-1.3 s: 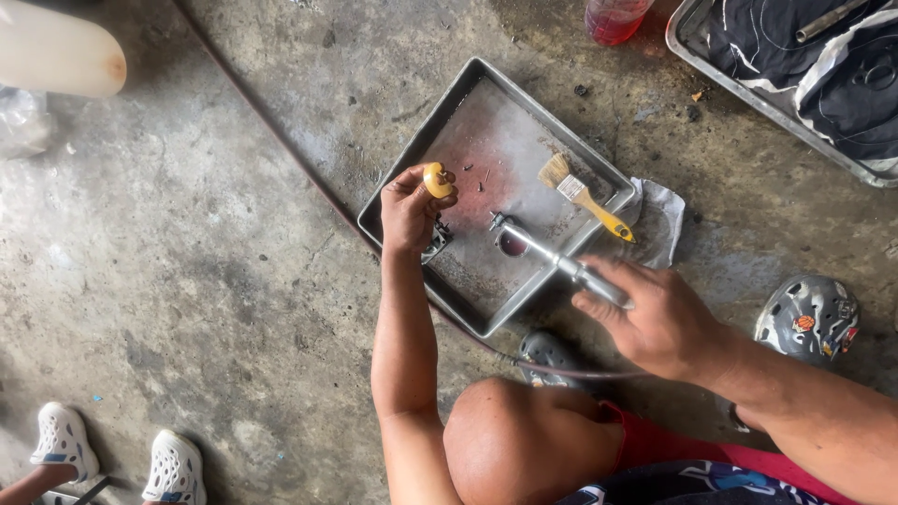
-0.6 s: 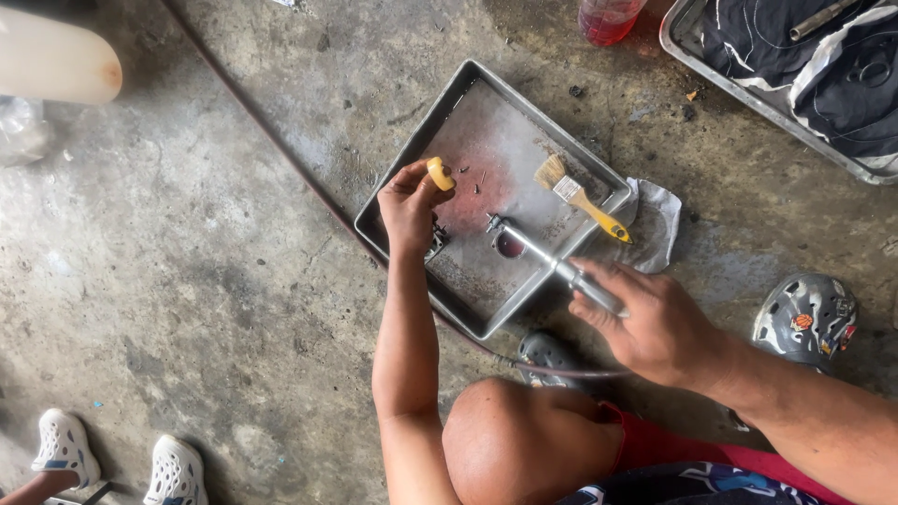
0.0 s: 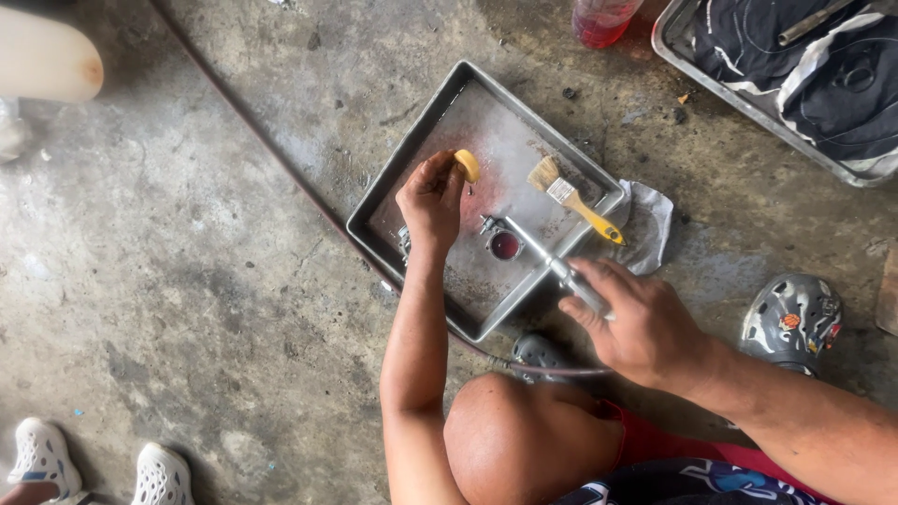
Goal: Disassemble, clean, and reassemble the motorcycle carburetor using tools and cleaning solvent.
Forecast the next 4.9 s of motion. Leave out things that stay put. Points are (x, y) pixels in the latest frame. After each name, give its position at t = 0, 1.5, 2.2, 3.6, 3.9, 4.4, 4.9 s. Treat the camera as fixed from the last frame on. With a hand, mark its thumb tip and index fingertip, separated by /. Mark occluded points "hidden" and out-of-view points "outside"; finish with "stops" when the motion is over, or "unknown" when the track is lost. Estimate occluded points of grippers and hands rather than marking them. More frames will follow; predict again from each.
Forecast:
yellow carburetor float: (466, 166) outside stops
silver air blow gun with hose: (570, 278) (733, 271) (748, 234) (748, 234) (753, 243) (777, 225) (606, 249)
round metal carburetor float bowl: (502, 244) (502, 244) (502, 244) (523, 276) (528, 268) stops
small brass carburetor jet: (470, 189) (470, 189) (470, 189) (470, 189) (484, 174) (497, 175) (516, 178)
left hand: (457, 168)/(452, 155) (465, 168)/(468, 147) (479, 193)/(474, 200) (501, 269)/(501, 241) (488, 182)/(483, 192) (487, 177)/(487, 177) (516, 185)/(518, 173)
right hand: (567, 305)/(566, 268) (685, 244)/(700, 244) (680, 269)/(688, 263) (724, 259)/(736, 250) (751, 255)/(775, 245) (757, 249)/(771, 227) (612, 282)/(604, 251)

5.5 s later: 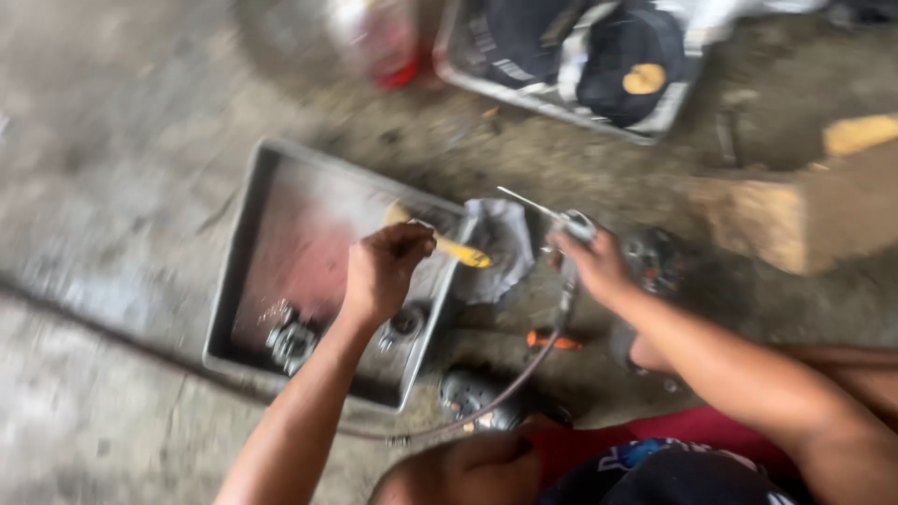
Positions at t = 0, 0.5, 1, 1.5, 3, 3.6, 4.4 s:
silver air blow gun with hose: (572, 231) (598, 207) (541, 240) (541, 240) (541, 240) (541, 240) (614, 206)
yellow-handled paintbrush: (442, 244) (442, 244) (442, 244) (441, 231) (332, 234) (319, 270) (379, 184)
small brass carburetor jet: hidden hidden hidden (331, 235) hidden (295, 324) hidden
left hand: (435, 242)/(433, 231) (622, 66)/(627, 63) (320, 255)/(314, 237) (350, 251)/(347, 249) (324, 245)/(320, 229) (298, 330)/(305, 329) (324, 237)/(326, 231)
right hand: (557, 237)/(554, 234) (578, 223)/(586, 219) (531, 198)/(526, 182) (487, 261)/(474, 236) (330, 272)/(317, 248) (320, 288)/(319, 268) (584, 236)/(601, 193)

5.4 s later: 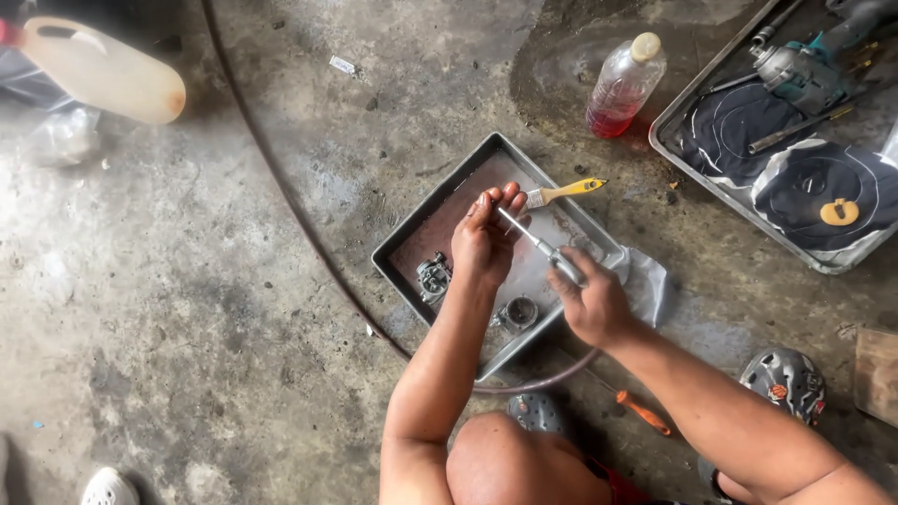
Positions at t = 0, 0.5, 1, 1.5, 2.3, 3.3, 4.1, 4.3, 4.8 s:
silver air blow gun with hose: (557, 260) (763, 275) (790, 321) (531, 345) stops
yellow-handled paintbrush: (558, 194) (558, 194) (558, 194) (558, 194) (524, 224) (547, 227) (538, 234) stops
round metal carburetor float bowl: (519, 313) (519, 313) (523, 317) (527, 322) (498, 293) (502, 307) (525, 319) (533, 326) (530, 329)
small brass carburetor jet: (497, 208) hidden hidden hidden hidden hidden hidden hidden (702, 243)
left hand: (484, 196)/(496, 193) (593, 211)/(598, 208) (778, 222)/(777, 212) (527, 339)/(510, 294) (503, 308)/(487, 282) (514, 316)/(496, 291) (539, 337)/(521, 302) (546, 343)/(527, 303) (553, 345)/(531, 305)
right hand: (547, 281)/(551, 265) (703, 283)/(679, 289) (731, 342)/(733, 359) (653, 240)/(669, 221) (515, 231)/(504, 218) (535, 231)/(544, 240) (542, 308)/(542, 304) (539, 307)/(549, 307) (516, 318)/(541, 309)

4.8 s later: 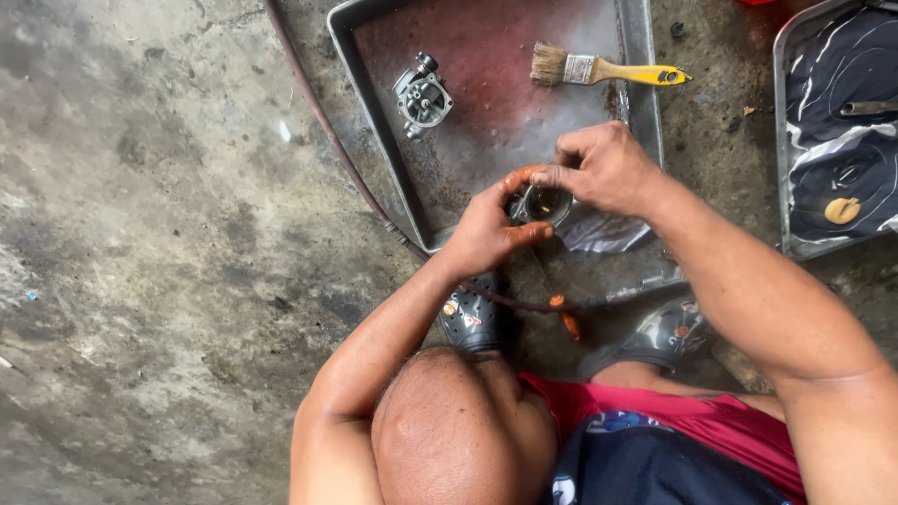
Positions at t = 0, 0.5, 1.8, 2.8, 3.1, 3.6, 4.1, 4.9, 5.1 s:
yellow-handled paintbrush: (603, 70) (603, 70) (603, 70) (603, 70) (603, 70) (603, 70) (603, 70) (516, 115) (514, 99)
round metal carburetor float bowl: (543, 202) (526, 192) (518, 177) (528, 191) (533, 197) (533, 203) (495, 168) (479, 155) (480, 139)
left hand: (557, 229)/(550, 169) (543, 224)/(532, 161) (496, 180)/(506, 144) (524, 215)/(512, 158) (532, 218)/(520, 161) (524, 213)/(525, 163) (480, 168)/(486, 139) (482, 141)/(477, 126) (480, 144)/(479, 133)
right hand: (530, 180)/(564, 181) (508, 185)/(544, 175) (533, 198)/(541, 170) (547, 207)/(558, 204) (550, 204)/(561, 210) (554, 203)/(572, 213) (593, 122)/(589, 115) (506, 116)/(502, 104) (505, 113)/(500, 103)

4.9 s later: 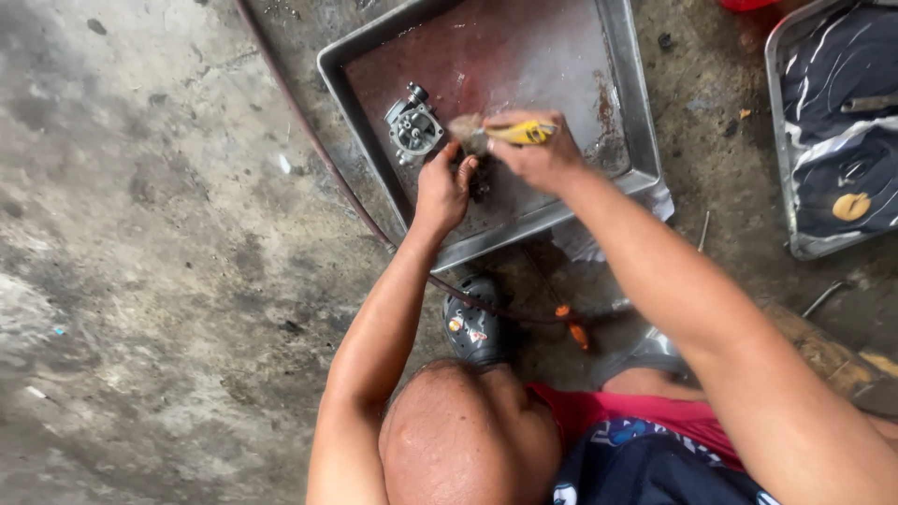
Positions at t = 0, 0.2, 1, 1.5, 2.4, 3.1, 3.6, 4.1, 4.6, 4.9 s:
yellow-handled paintbrush: (502, 133) (503, 117) (517, 133) (516, 160) (570, 157) (535, 166) (519, 181) (533, 148) (516, 162) (546, 130)
left hand: (473, 157)/(467, 142) (471, 161)/(470, 149) (481, 163)/(469, 131) (483, 162)/(475, 127) (483, 180)/(459, 136) (484, 196)/(458, 150) (484, 192)/(468, 150) (487, 202)/(470, 146) (488, 192)/(458, 147) (481, 195)/(463, 157)
right hand: (493, 134)/(489, 122) (492, 131)/(487, 120) (495, 138)/(496, 126) (501, 154)/(493, 152) (550, 151)/(552, 140) (520, 169)/(519, 158) (507, 183)/(496, 177) (526, 168)/(523, 159) (495, 157)/(494, 150) (533, 156)/(532, 148)

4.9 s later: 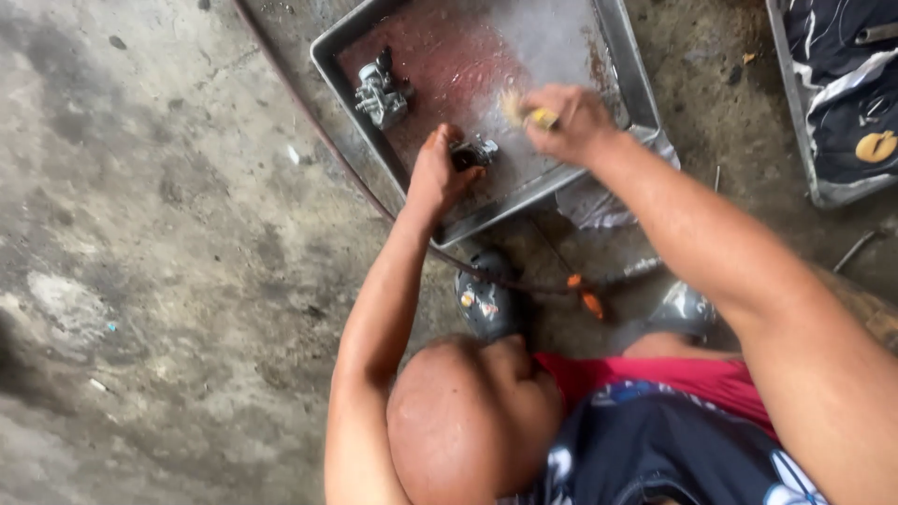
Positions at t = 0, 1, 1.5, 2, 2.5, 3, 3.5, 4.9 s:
yellow-handled paintbrush: (529, 112) (538, 142) (507, 160) (534, 130) (523, 179) (517, 134) (525, 130) (498, 85)
round metal carburetor float bowl: (470, 154) (463, 173) (461, 145) (452, 154) (459, 176) (459, 145) (473, 135) (468, 115)
left hand: (483, 186)/(463, 151) (467, 157)/(459, 141) (462, 131)/(455, 126) (448, 130)/(451, 135) (460, 127)/(456, 128) (447, 118)/(463, 117) (474, 123)/(461, 117) (479, 143)/(467, 118)
right hand: (527, 142)/(525, 135) (530, 140)/(525, 132) (489, 179)/(481, 172) (525, 151)/(520, 146) (511, 157)/(517, 163) (499, 155)/(495, 150) (508, 143)/(505, 132) (489, 106)/(486, 101)

